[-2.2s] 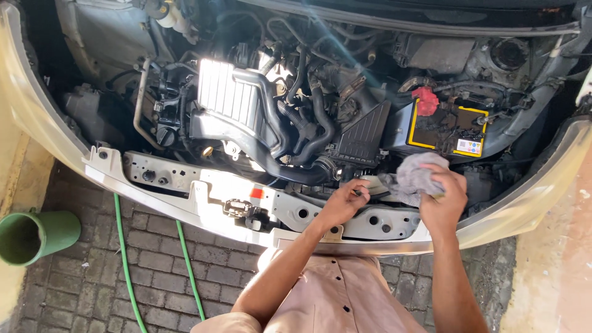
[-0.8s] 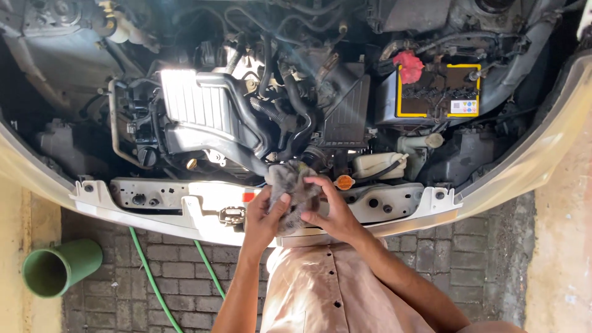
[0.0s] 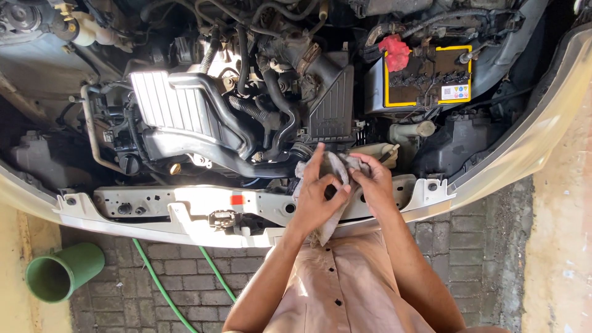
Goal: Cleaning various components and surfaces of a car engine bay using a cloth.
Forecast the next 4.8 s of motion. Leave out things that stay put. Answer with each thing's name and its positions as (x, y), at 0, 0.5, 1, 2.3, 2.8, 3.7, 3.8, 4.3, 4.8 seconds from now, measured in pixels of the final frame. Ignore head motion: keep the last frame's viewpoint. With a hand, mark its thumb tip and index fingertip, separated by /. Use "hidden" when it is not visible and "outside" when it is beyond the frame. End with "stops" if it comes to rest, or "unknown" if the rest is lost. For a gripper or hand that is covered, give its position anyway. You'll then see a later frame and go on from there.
left hand: (349, 190)/(337, 183) (344, 171)/(339, 156) (335, 165)/(331, 149) (343, 170)/(339, 151) (342, 174)/(339, 156) (337, 174)/(336, 158) (337, 174)/(337, 157) (335, 174)/(335, 158) (331, 176)/(332, 162)
right hand: (351, 170)/(350, 156) (354, 142)/(360, 138) (350, 136)/(356, 138) (351, 139)/(357, 130) (349, 140)/(354, 134) (348, 140)/(359, 131) (346, 140)/(358, 132) (345, 141)/(354, 131) (346, 137)/(359, 131)

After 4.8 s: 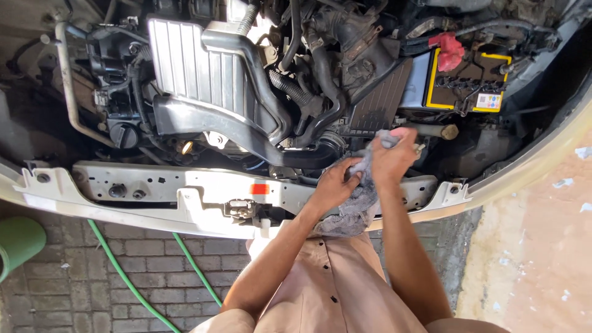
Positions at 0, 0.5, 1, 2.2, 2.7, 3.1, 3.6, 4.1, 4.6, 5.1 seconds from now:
grey cleaning cloth: (361, 190) (363, 185) (361, 189) (373, 192) (376, 193) (372, 188) (371, 182) (367, 178) stops
left hand: (359, 175)/(360, 160) (357, 172)/(359, 157) (356, 174)/(356, 162) (347, 177)/(345, 168) (355, 177)/(357, 169) (355, 165)/(361, 155) (371, 155)/(360, 151) (368, 159)/(360, 143) (360, 159)/(358, 143) (360, 159)/(356, 145)
right hand: (376, 135)/(394, 131) (380, 134)/(398, 132) (368, 137)/(384, 129) (402, 179)/(408, 165) (416, 181)/(402, 173) (384, 163)/(390, 159) (370, 137)/(375, 136) (374, 129)/(379, 127) (370, 134)/(377, 124) (365, 126)/(373, 129)

